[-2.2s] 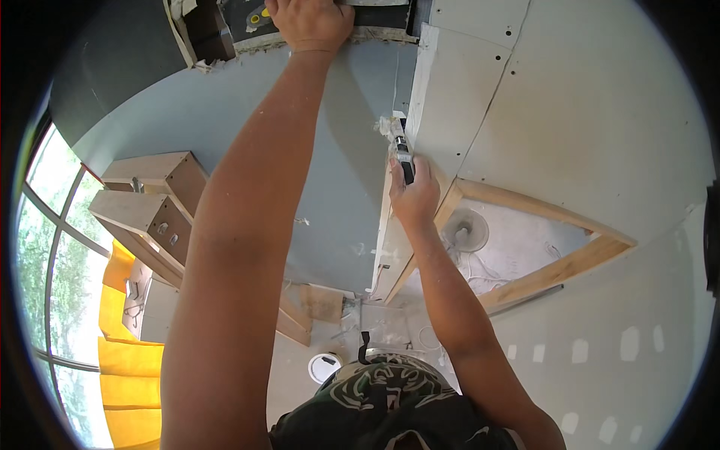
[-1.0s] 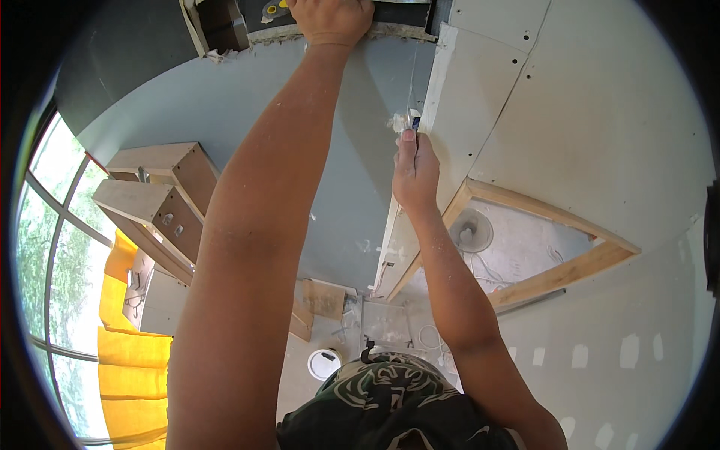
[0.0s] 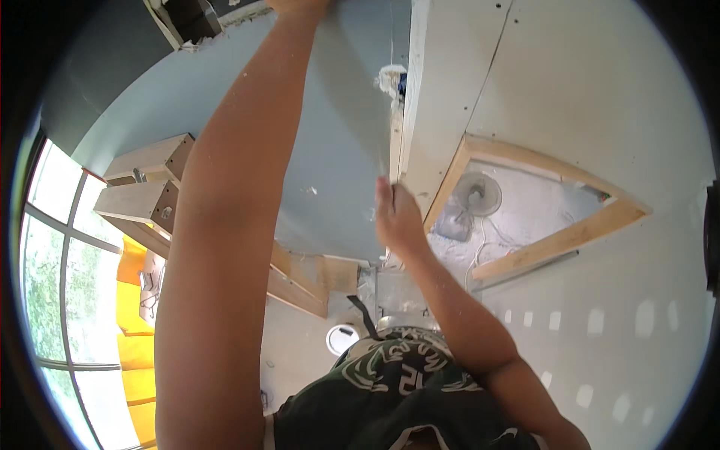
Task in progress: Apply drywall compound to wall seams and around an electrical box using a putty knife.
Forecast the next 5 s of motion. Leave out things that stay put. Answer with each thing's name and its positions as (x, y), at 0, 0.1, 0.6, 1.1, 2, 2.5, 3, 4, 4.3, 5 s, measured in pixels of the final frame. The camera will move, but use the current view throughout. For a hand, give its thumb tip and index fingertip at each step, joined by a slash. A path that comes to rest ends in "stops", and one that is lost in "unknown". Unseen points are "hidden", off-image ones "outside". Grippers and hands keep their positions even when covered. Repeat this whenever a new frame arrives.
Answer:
black and silver utility knife: (391, 191) (398, 166) (398, 95) (393, 211) (408, 86) (412, 50) (429, 32) (420, 104) (424, 102) (429, 111)
right hand: (382, 171)/(383, 186) (386, 149)/(387, 168) (390, 80)/(385, 105) (386, 194)/(386, 212) (394, 86)/(411, 97) (388, 53)/(413, 60) (410, 36)/(426, 41) (415, 110)/(437, 114) (420, 109)/(440, 112) (415, 109)/(437, 124)

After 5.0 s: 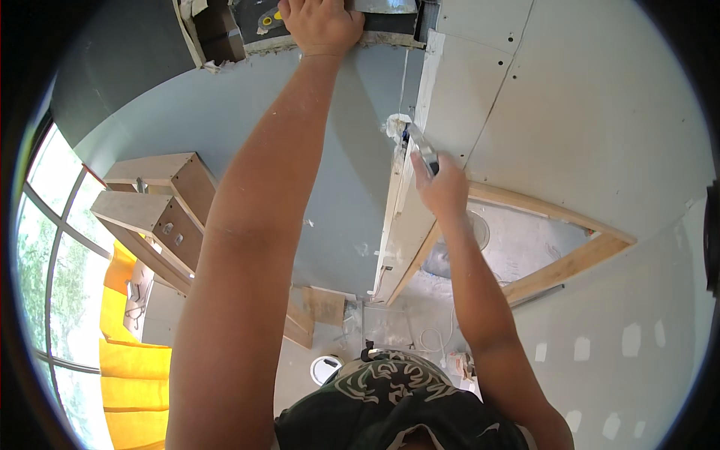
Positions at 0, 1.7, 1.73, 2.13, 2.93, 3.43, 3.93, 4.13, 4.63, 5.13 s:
black and silver utility knife: (426, 154) (434, 144) (434, 141) (455, 147) (390, 281) (433, 204) (417, 302) (409, 318) (418, 337) (434, 193)
wide putty knife with yellow and grey handle: (350, 6) outside outside outside outside outside outside outside outside outside
thin blue-grey drywall strip: (413, 79) (397, 81) (394, 79) (413, 80) hidden hidden hidden hidden hidden hidden
right hand: (414, 152)/(432, 166) (433, 101)/(432, 107) (434, 99)/(433, 105) (443, 108)/(447, 116) (379, 284)/(386, 283) (427, 199)/(420, 206) (413, 295)/(415, 299) (407, 320)/(412, 319) (410, 336)/(418, 326) (428, 203)/(441, 155)

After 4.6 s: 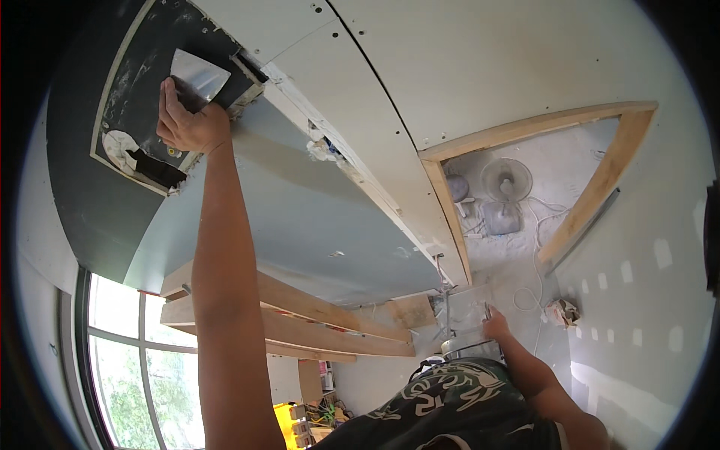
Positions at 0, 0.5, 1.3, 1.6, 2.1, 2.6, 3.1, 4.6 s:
black and silver utility knife: (488, 314) (381, 191) (313, 121) (330, 143) (328, 134) (329, 137) (308, 121) (310, 123)
wide putty knife with yellow and grey handle: (190, 98) (200, 92) (204, 96) (205, 96) (201, 94) (202, 88) stops
left hand: (187, 90)/(175, 74) (193, 89)/(178, 70) (197, 92)/(176, 71) (199, 95)/(176, 73) (203, 96)/(174, 72) (207, 95)/(179, 71) (203, 96)/(180, 71) (201, 96)/(181, 68)
right hand: (479, 316)/(486, 302) (383, 202)/(365, 153) (316, 136)/(290, 90) (330, 152)/(305, 110) (331, 146)/(298, 105) (332, 153)/(305, 105) (311, 137)/(283, 89) (316, 148)/(294, 100)

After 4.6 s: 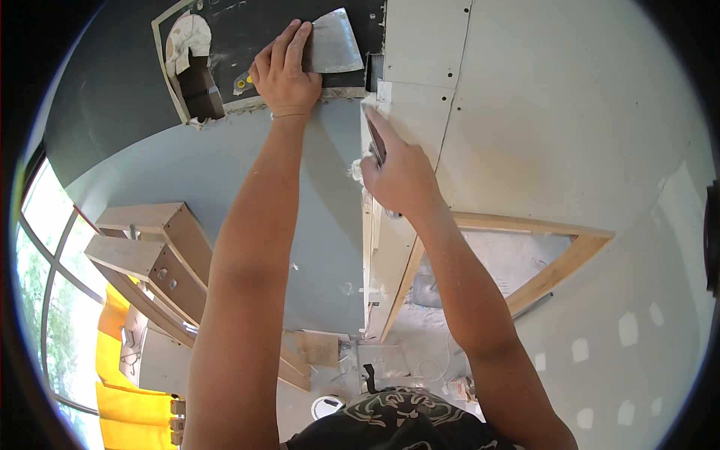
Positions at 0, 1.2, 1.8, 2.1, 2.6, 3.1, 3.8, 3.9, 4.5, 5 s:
black and silver utility knife: (377, 145) (399, 124) (399, 184) (408, 115) (398, 122) (386, 193) (393, 187) (395, 161) (392, 198) (385, 203)
wide putty knife with yellow and grey handle: (309, 56) (312, 55) (310, 58) (309, 57) (309, 56) (308, 55) (308, 59) (309, 61) (324, 64) (325, 64)
right hand: (372, 168)/(373, 119) (393, 124)/(391, 94) (392, 181)/(389, 157) (397, 112)/(396, 89) (392, 123)/(389, 98) (386, 183)/(384, 158) (387, 181)/(384, 154) (386, 164)/(384, 136) (386, 191)/(383, 163) (381, 200)/(379, 174)

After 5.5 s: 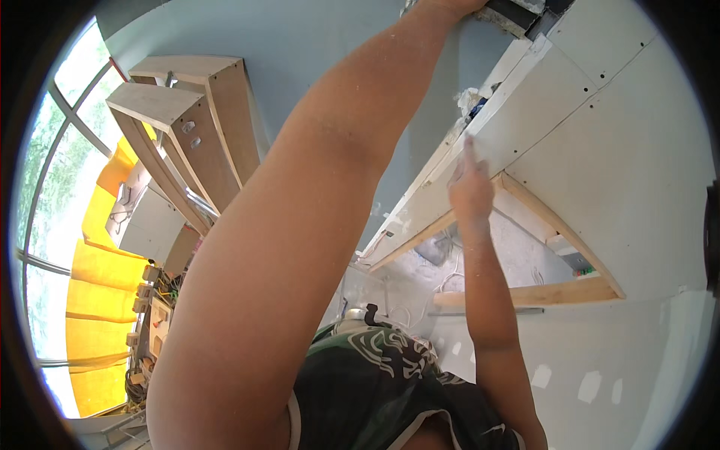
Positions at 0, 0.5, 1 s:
black and silver utility knife: (461, 168) (453, 176) (447, 185)
right hand: (462, 160)/(471, 135) (453, 165)/(463, 141) (443, 176)/(454, 153)

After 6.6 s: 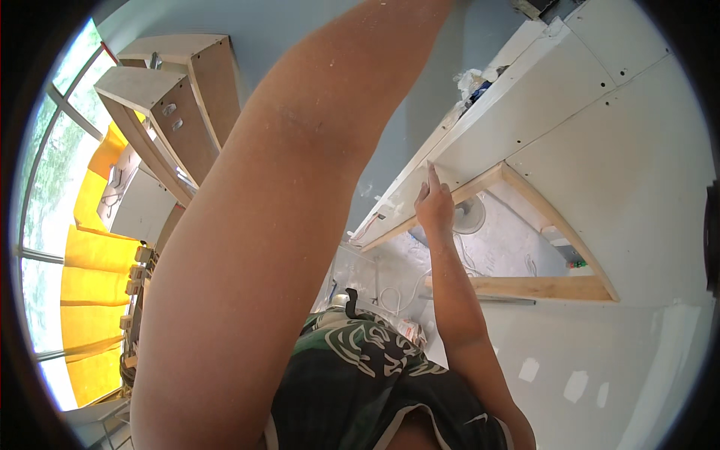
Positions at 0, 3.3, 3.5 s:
black and silver utility knife: (428, 188) (393, 298) (393, 298)
right hand: (427, 180)/(434, 157) (386, 296)/(389, 299) (388, 297)/(392, 300)

